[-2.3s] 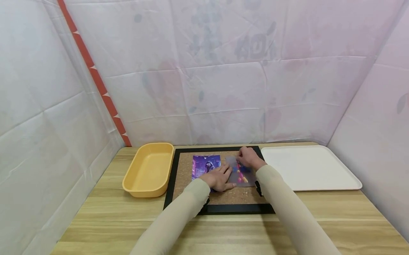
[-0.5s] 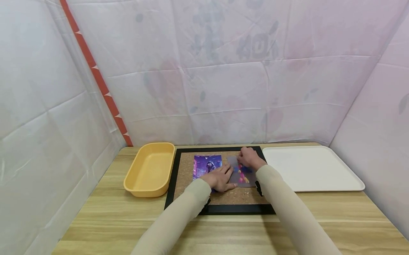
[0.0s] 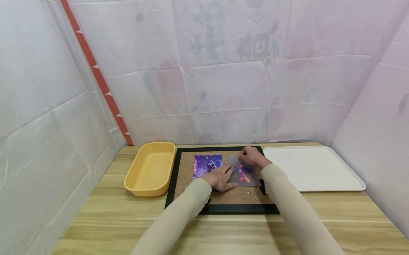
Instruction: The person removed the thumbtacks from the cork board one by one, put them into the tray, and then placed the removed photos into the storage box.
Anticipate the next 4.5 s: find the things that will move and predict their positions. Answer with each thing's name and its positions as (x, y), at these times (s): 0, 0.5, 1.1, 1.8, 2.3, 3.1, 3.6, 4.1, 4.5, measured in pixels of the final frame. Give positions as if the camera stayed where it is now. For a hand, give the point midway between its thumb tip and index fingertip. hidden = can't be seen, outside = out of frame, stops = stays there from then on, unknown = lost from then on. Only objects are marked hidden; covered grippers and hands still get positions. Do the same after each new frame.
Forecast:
small metal thumbtack: (239, 157) (240, 157) (242, 156) (248, 156) (257, 156) (273, 160) (278, 161) hidden hidden
right hand: (245, 160) (247, 159) (248, 158) (254, 157) (263, 157) (280, 162) (286, 163) (289, 164) (290, 164)

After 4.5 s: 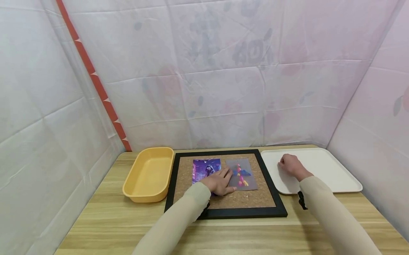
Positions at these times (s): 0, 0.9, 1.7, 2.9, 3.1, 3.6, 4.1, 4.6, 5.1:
right hand: (287, 166) (292, 167) (273, 164) (260, 163) (258, 162) (256, 164) (254, 167) (256, 168) (255, 171)

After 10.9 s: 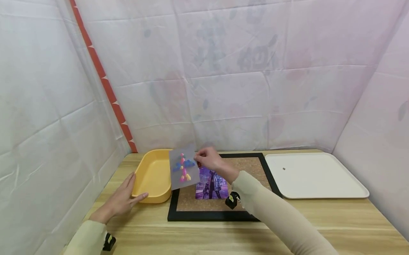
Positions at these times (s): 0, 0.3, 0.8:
gray photo with colorful balloon figure: (184, 167) (180, 167) (173, 168)
right hand: (197, 160) (193, 159) (185, 161)

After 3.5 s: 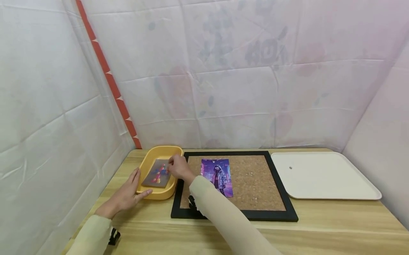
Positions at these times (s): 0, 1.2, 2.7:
right hand: (169, 168) (173, 180) (221, 164)

